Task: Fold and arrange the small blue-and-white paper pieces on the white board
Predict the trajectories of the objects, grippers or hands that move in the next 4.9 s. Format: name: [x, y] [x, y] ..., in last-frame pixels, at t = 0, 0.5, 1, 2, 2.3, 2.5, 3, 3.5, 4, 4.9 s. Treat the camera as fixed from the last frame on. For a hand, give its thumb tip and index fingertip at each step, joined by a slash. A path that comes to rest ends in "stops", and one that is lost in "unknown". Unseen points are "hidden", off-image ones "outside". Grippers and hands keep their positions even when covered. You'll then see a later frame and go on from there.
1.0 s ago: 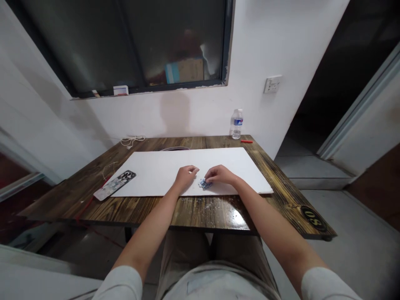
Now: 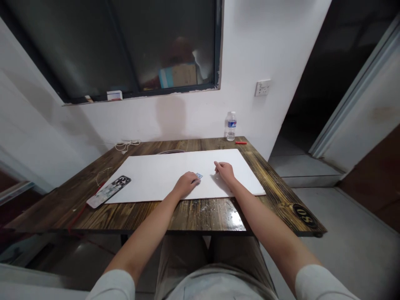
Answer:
blue-and-white paper pieces: [198, 177] [202, 174] [197, 176] [195, 178] [197, 173] [197, 174] [193, 175] [213, 174] stops
left hand: [200, 182]/[201, 181] [199, 178]/[194, 170] [202, 198]/[207, 187] [193, 184]/[192, 182] [203, 191]/[210, 183] [204, 182]/[205, 170] [189, 183]/[193, 181] [210, 197]/[219, 183] [201, 175]/[203, 171] [212, 193]/[220, 180]
right hand: [215, 162]/[216, 171] [214, 162]/[215, 172] [206, 171]/[205, 177] [224, 159]/[219, 167] [223, 158]/[219, 167] [223, 159]/[219, 167] [223, 159]/[218, 167] [217, 163]/[214, 171] [225, 157]/[219, 163] [224, 157]/[218, 164]

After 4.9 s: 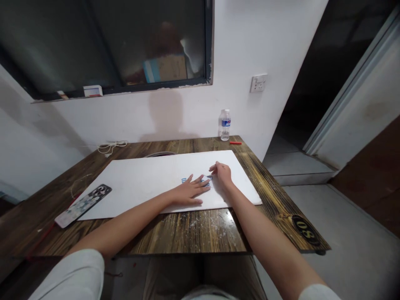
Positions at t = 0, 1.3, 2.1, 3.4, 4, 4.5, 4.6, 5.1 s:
blue-and-white paper pieces: [204, 180] [194, 172] [192, 172] [193, 170] [193, 172] [189, 168] [187, 173] [197, 181]
left hand: [204, 205]/[212, 188] [196, 177]/[197, 168] [195, 178]/[196, 167] [192, 170]/[191, 169] [187, 198]/[196, 185] [192, 169]/[191, 167] [190, 174]/[190, 172] [197, 209]/[207, 191]

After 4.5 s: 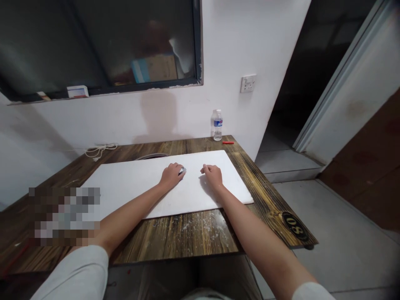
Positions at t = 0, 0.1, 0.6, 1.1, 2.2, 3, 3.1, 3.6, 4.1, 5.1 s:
blue-and-white paper pieces: [182, 171] [180, 175] [189, 183] [181, 180] [192, 179] [191, 181] [189, 178] [189, 181] [190, 183] [189, 184]
left hand: [185, 171]/[184, 169] [182, 177]/[183, 174] [190, 212]/[200, 193] [181, 180]/[184, 174] [189, 201]/[192, 189] [191, 193]/[193, 185] [193, 198]/[196, 191] [191, 196]/[194, 197] [188, 192]/[192, 190] [189, 193]/[189, 183]
right hand: [205, 165]/[200, 173] [205, 165]/[201, 173] [204, 165]/[201, 173] [204, 166]/[200, 174] [199, 168]/[197, 178] [201, 180]/[200, 181] [203, 179]/[202, 180] [197, 184]/[199, 180] [196, 177]/[193, 179] [192, 180]/[193, 184]

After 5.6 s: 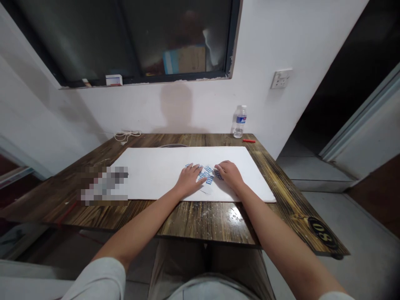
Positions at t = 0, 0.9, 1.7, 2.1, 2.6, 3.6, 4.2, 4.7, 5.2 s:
left hand: [206, 179]/[204, 168] [207, 179]/[205, 171] [208, 183]/[209, 184] [207, 182]/[208, 186] [205, 182]/[208, 186] [205, 178]/[206, 180] [196, 174]/[201, 172] [203, 179]/[204, 170] [201, 179]/[203, 169]
right hand: [216, 166]/[215, 170] [214, 169]/[215, 164] [215, 170]/[212, 176] [214, 172]/[211, 176] [214, 173]/[211, 174] [219, 165]/[217, 169] [213, 177]/[210, 170] stops

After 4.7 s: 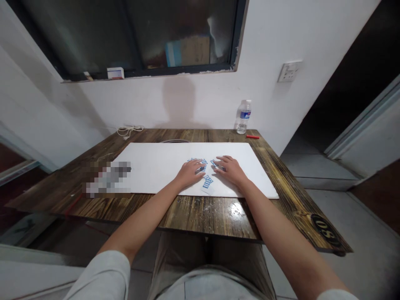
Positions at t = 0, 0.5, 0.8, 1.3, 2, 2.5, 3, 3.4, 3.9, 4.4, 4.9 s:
blue-and-white striped paper piece: [219, 167] [219, 167] hidden hidden hidden [227, 168] stops
left hand: [205, 174]/[206, 165] [203, 174]/[205, 164] [204, 191]/[212, 170] [205, 190]/[207, 189] [203, 186]/[202, 188] [199, 185]/[205, 178] [199, 185]/[206, 177] [200, 186]/[207, 176] [199, 179]/[203, 177] [193, 168]/[197, 166] [193, 165]/[194, 168]
right hand: [215, 170]/[213, 162] [213, 170]/[211, 162] [209, 179]/[208, 161] [212, 173]/[212, 161] [213, 166]/[213, 159] [202, 182]/[208, 189] [204, 183]/[211, 190] [204, 186]/[215, 189] [207, 185]/[216, 189] [215, 162]/[212, 165] [229, 157]/[224, 154]

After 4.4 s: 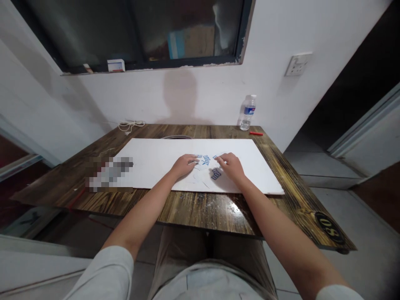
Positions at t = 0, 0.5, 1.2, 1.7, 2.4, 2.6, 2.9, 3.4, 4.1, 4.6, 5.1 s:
blue-and-white striped paper piece: [229, 165] [228, 164] [228, 164] [229, 165] [230, 172] stops
left hand: [195, 164]/[199, 162] [195, 161]/[196, 163] [200, 165]/[200, 157] [198, 162]/[200, 156] [197, 165]/[198, 159] [198, 166]/[199, 159] [202, 170]/[208, 165] [200, 165]/[202, 161] [193, 166]/[201, 169] [192, 165]/[201, 164] [194, 165]/[201, 162]
right hand: [218, 158]/[214, 162] [232, 154]/[227, 150] [227, 169]/[231, 164] [226, 169]/[229, 168] [228, 161]/[229, 162] [229, 161]/[230, 161] [232, 157]/[227, 156] [223, 164]/[219, 163] [225, 159]/[222, 157] [224, 160]/[223, 161] [218, 163]/[216, 157]

